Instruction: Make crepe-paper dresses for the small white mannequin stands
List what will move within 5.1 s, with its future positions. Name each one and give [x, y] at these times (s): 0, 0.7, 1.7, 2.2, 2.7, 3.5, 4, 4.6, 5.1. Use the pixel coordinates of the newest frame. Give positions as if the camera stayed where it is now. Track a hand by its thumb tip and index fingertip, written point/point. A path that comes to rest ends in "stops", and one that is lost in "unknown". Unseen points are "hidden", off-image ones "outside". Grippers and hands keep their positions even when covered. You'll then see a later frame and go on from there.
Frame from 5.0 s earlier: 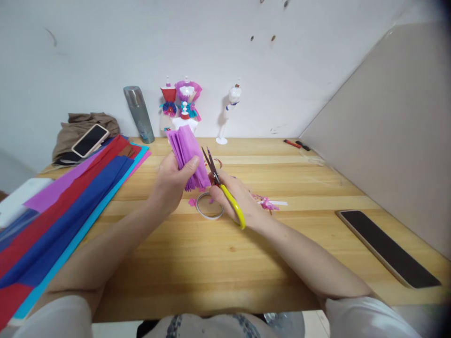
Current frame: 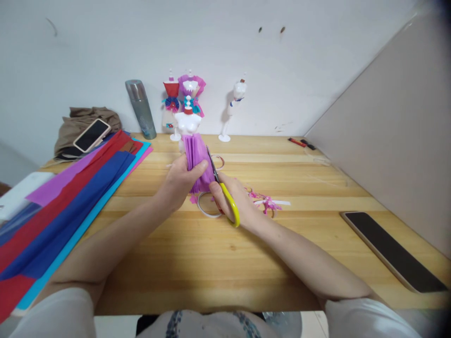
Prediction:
right hand: [206, 181]/[214, 193] [206, 183]/[212, 190] [205, 183]/[214, 195] [207, 183]/[212, 191] [206, 184]/[209, 188] [206, 180]/[209, 186] [204, 181]/[208, 186] [205, 180]/[204, 182] [207, 179]/[204, 181]

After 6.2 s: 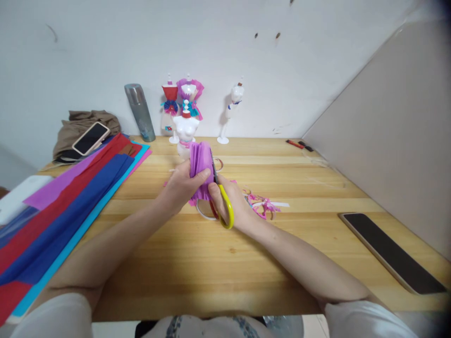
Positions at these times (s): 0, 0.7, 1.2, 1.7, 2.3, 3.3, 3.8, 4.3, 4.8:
pleated purple crepe paper: [202, 169] [191, 159] [138, 121] [151, 129] [174, 146] [202, 170] [201, 195] [201, 172] [198, 162]
scissors with red and yellow handles: [219, 190] [220, 190] [195, 242] stops
small purple paper offcut: hidden hidden [215, 194] [212, 193] hidden hidden hidden [225, 191] [225, 191]
left hand: [211, 171]/[210, 171] [202, 156]/[200, 157] [153, 122]/[157, 122] [165, 126]/[169, 126] [187, 141]/[187, 141] [167, 134]/[177, 135] [205, 204]/[216, 174] unknown
right hand: [206, 182]/[208, 189] [209, 180]/[206, 188] [192, 248]/[191, 229] [213, 197]/[211, 201] [232, 174]/[226, 180] [220, 182]/[219, 177] [220, 185]/[215, 182] [203, 160]/[208, 161] [205, 153]/[205, 152]

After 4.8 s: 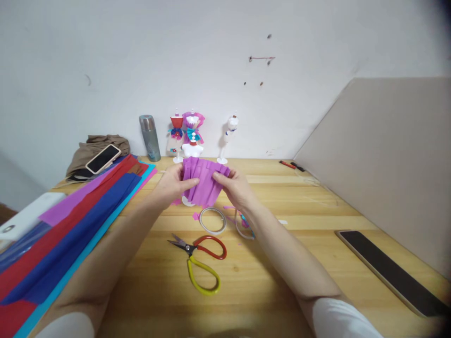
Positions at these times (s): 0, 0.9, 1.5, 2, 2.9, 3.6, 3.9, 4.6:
pleated purple crepe paper: [204, 181] [195, 168] [195, 166] [193, 163] stops
left hand: [204, 181]/[199, 170] [188, 169]/[186, 165] [186, 165]/[185, 160] [184, 162]/[182, 155] stops
right hand: [210, 173]/[210, 172] [205, 160]/[210, 165] [206, 159]/[211, 166] [202, 156]/[206, 160] [202, 161]/[204, 146] [202, 165]/[200, 154] [201, 166]/[198, 156] [198, 164]/[200, 158]

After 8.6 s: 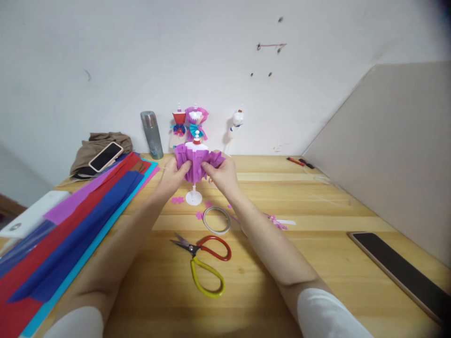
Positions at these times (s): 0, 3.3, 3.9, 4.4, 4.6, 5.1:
pleated purple crepe paper: [198, 161] [193, 180] [184, 180] [164, 187] [166, 187] [198, 160]
white mannequin stand with red collar: [195, 182] [199, 176] [189, 174] [180, 174] [177, 174] [195, 172]
left hand: [191, 160]/[191, 157] [198, 185]/[199, 167] [189, 185]/[197, 163] unknown
right hand: [202, 162]/[205, 163] [200, 181]/[210, 175] [206, 168]/[209, 169] [193, 190]/[197, 197] [193, 190]/[195, 195] [192, 170]/[198, 156]

